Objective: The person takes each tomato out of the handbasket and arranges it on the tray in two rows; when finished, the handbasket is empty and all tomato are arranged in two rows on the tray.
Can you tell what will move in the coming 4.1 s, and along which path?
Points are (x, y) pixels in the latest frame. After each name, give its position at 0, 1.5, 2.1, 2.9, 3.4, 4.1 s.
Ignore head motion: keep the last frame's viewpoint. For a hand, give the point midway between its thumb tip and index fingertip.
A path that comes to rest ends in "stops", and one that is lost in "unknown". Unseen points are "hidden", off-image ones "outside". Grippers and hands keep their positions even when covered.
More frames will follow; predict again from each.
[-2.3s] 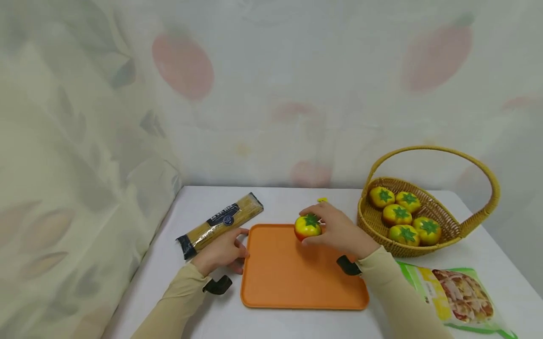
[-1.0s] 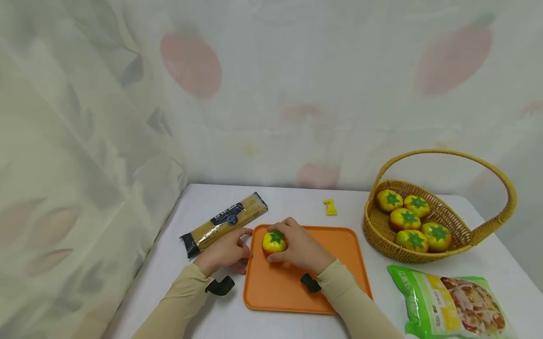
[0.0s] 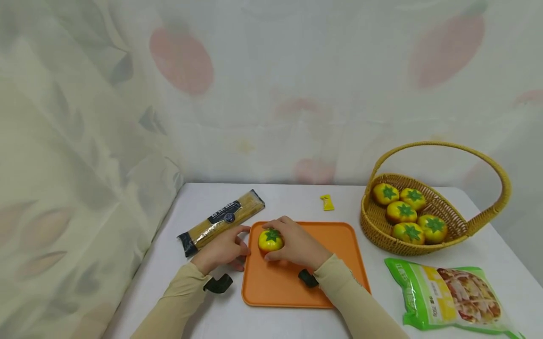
yellow-red tomato: (432, 229) (432, 229) (432, 229) (431, 225) (432, 222) (407, 213)
right hand: (257, 243) (325, 214) (413, 217) (422, 223) (423, 221) (396, 212)

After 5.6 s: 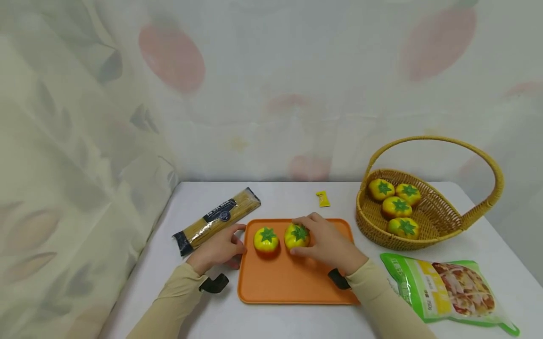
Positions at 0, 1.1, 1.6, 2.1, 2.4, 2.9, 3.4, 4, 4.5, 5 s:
right hand: (286, 239) (286, 241) (286, 240) (286, 239) (302, 230) (376, 216) (393, 220) stops

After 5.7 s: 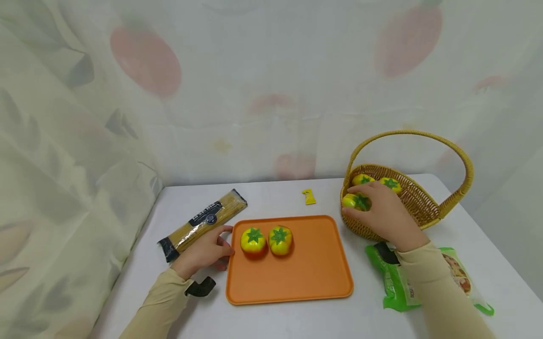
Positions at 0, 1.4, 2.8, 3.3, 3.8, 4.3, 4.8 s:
yellow-red tomato: (356, 203) (310, 234) stops
right hand: (341, 202) (297, 233) (299, 229) (341, 208) (369, 200) stops

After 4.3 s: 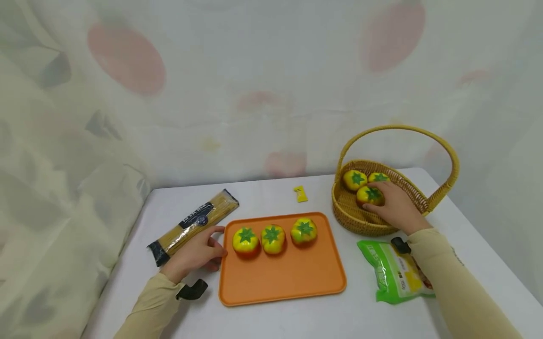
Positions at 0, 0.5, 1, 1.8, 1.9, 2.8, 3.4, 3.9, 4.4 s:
yellow-red tomato: (369, 197) (369, 197) (369, 199) (335, 209) (325, 214) (249, 270) (243, 277) (243, 278) (243, 281)
right hand: (361, 196) (361, 197) (362, 198) (327, 209) (316, 215) (235, 273) (230, 281) (229, 282) (231, 277)

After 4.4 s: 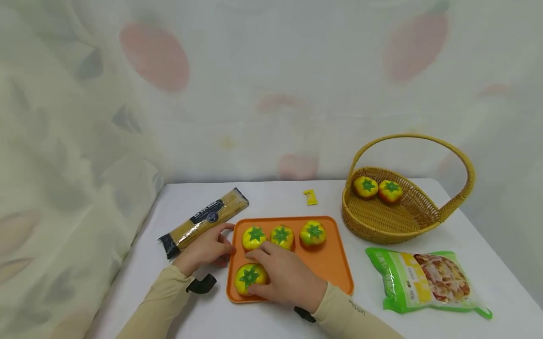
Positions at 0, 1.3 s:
right hand: (240, 274) (381, 184)

